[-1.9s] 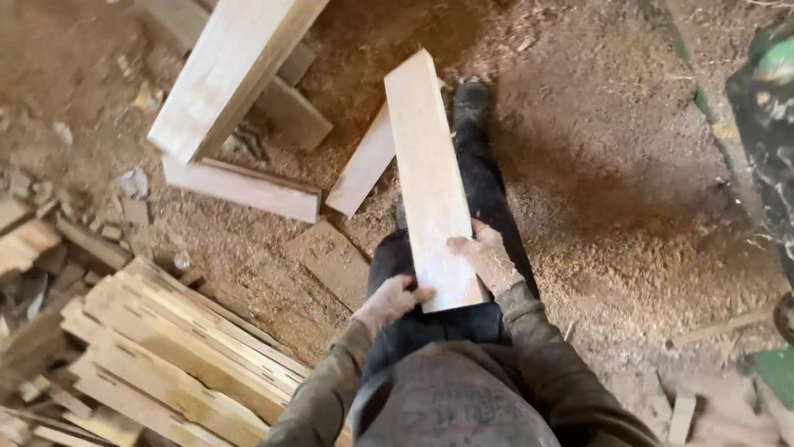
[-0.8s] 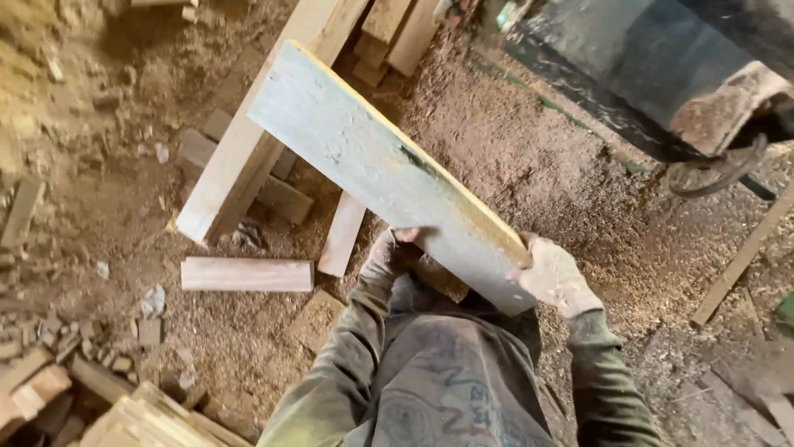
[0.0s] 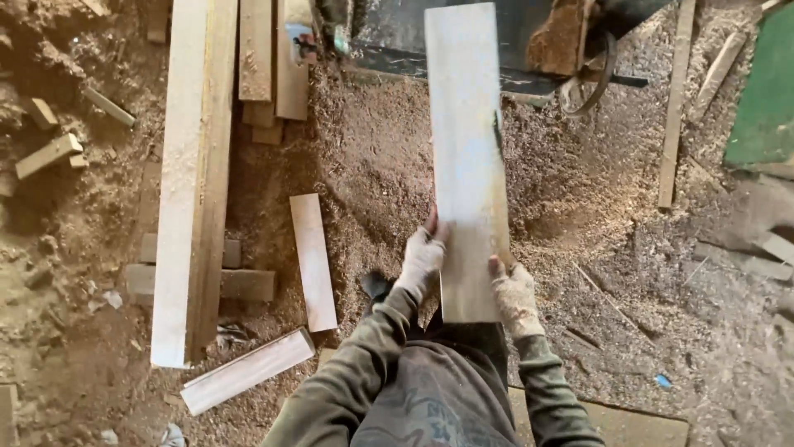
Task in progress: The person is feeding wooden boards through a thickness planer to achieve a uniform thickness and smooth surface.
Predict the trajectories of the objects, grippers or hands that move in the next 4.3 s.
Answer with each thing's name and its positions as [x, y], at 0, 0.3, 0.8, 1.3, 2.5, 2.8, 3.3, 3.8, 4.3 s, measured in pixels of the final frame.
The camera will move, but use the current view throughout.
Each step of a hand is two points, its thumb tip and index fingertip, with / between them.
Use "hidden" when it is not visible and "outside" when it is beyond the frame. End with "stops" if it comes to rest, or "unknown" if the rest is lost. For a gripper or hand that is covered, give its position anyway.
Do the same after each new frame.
pale board with dark edge stain: [468, 164] [487, 151] [522, 154] [471, 152] [477, 108] [481, 90] [481, 72] [472, 71] [480, 48]
left hand: [454, 225]/[438, 208] [469, 277]/[458, 247] [523, 285]/[506, 244] [439, 242]/[431, 237] [443, 195]/[437, 186] [455, 163]/[444, 157] [457, 136]/[453, 142] [440, 128]/[434, 125] [459, 76]/[453, 88]
right hand: [483, 258]/[490, 266] [507, 232]/[494, 250] [506, 224]/[489, 248] [489, 252]/[489, 271] [487, 196]/[487, 211] [498, 179]/[495, 190] [495, 150]/[486, 160] [490, 118]/[483, 134] [497, 94]/[486, 116]

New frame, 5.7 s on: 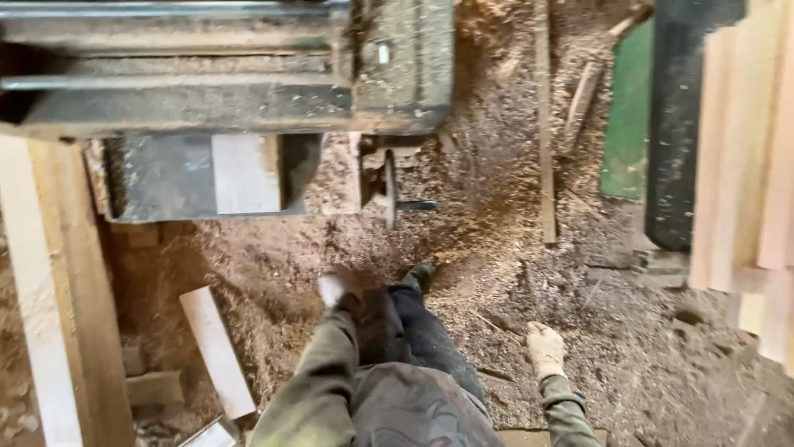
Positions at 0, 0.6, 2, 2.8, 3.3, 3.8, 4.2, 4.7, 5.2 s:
pale board with dark edge stain: [246, 171] [246, 171] [246, 171] outside outside outside outside [463, 30] [419, 253]
left hand: [366, 277]/[342, 267] [514, 201]/[506, 205] outside outside outside outside outside [479, 70]/[489, 63] [415, 371]/[402, 331]
right hand: [527, 324]/[525, 325] [551, 271]/[548, 266] outside outside outside outside outside [555, 1]/outside [475, 176]/[442, 163]

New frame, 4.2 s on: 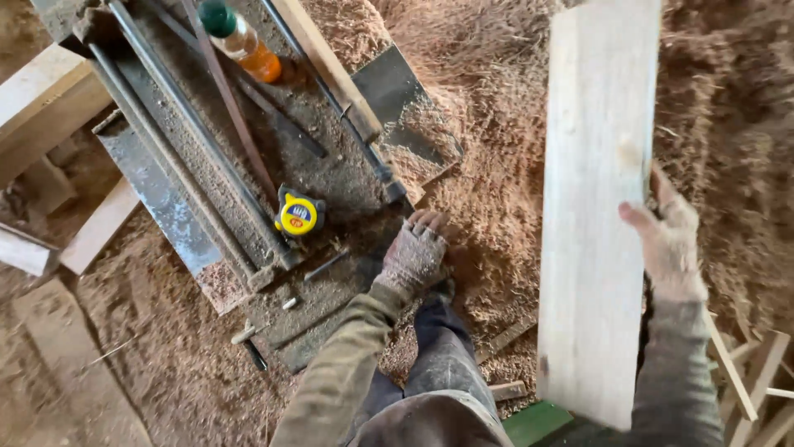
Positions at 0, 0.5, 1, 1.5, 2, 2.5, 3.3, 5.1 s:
pale board with dark edge stain: [599, 211] [286, 407] outside outside outside outside [113, 219] [135, 191]
left hand: [444, 259]/[454, 227] [278, 408]/[308, 400] outside/[115, 428] [34, 403]/[64, 403] [49, 417]/[58, 416] outside/[17, 319] [54, 256]/[74, 273] [134, 275]/[140, 280]
right hand: [620, 203]/[641, 154] [356, 437]/[363, 370] outside/[222, 405] [44, 348]/[69, 322] [23, 245]/[41, 228] outside/[8, 209] [141, 172]/[143, 165] unknown

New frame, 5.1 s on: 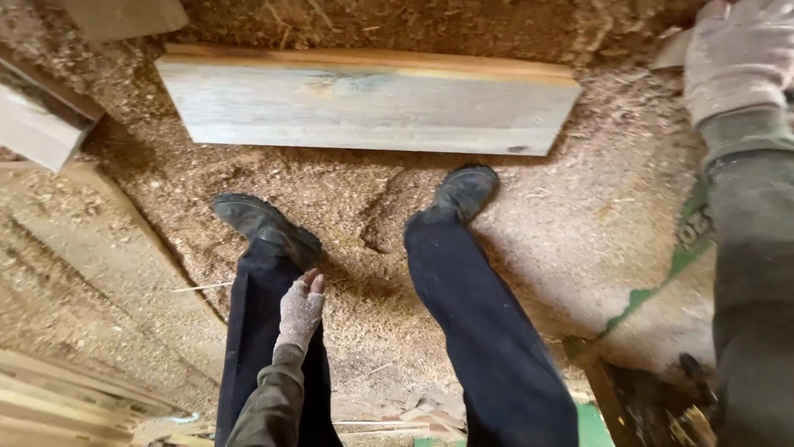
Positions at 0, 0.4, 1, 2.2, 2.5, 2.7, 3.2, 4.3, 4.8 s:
pinkish tan wooden board: hidden outside [681, 367] outside outside outside outside outside outside
left hand: [320, 276]/[316, 269] [376, 259]/[408, 245] outside/[491, 378] outside outside outside outside outside outside

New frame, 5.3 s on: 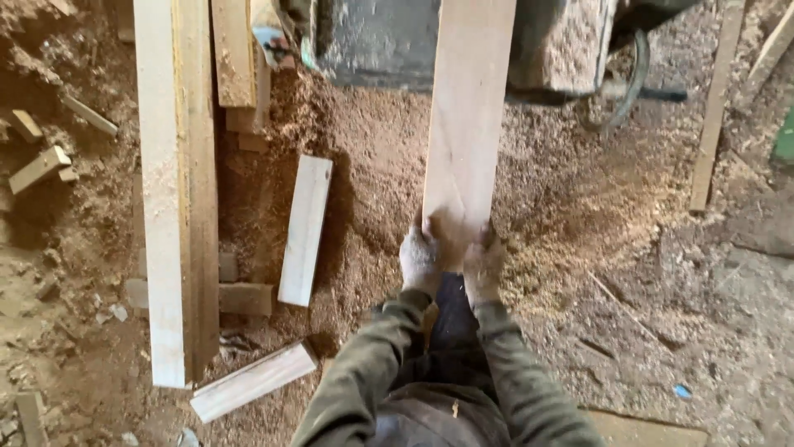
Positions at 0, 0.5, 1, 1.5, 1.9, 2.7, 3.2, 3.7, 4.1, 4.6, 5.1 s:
pinkish tan wooden board: [468, 124] [468, 86] [457, 62] [453, 50] [454, 37] [443, 30] outside stops
left hand: [431, 214]/[425, 199] [434, 183]/[428, 170] [430, 136]/[422, 133] [431, 109]/[425, 108] [438, 86]/[431, 89] [421, 26]/[399, 46] [541, 169]/[513, 184] [720, 121]/[692, 128] outside outside outside
right hand: [472, 230]/[473, 232] [481, 191]/[480, 195] [477, 148]/[467, 163] [473, 119]/[463, 132] [477, 94]/[466, 116] [543, 221]/[537, 229] [733, 350]/[738, 342] [731, 233]/[720, 229] outside outside outside

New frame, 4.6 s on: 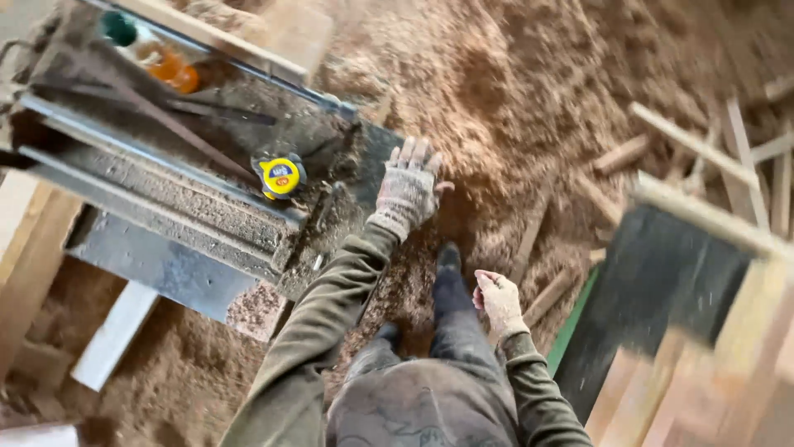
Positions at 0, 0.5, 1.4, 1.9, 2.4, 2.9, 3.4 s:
pinkish tan wooden board: [295, 35] [295, 35] outside outside [303, 14] [372, 12] [578, 31]
left hand: [451, 187]/[439, 156] [426, 146]/[404, 127] [423, 120]/[405, 119] [424, 125]/[405, 123] [419, 127]/[402, 125] [418, 132]/[404, 130] [418, 130]/[403, 132]
right hand: [481, 274]/[479, 272] [444, 120]/[441, 122] [330, 15]/[334, 19] [337, 7]/[339, 8] [317, 3]/[316, 8] [394, 17]/[384, 20] [572, 69]/[579, 49]

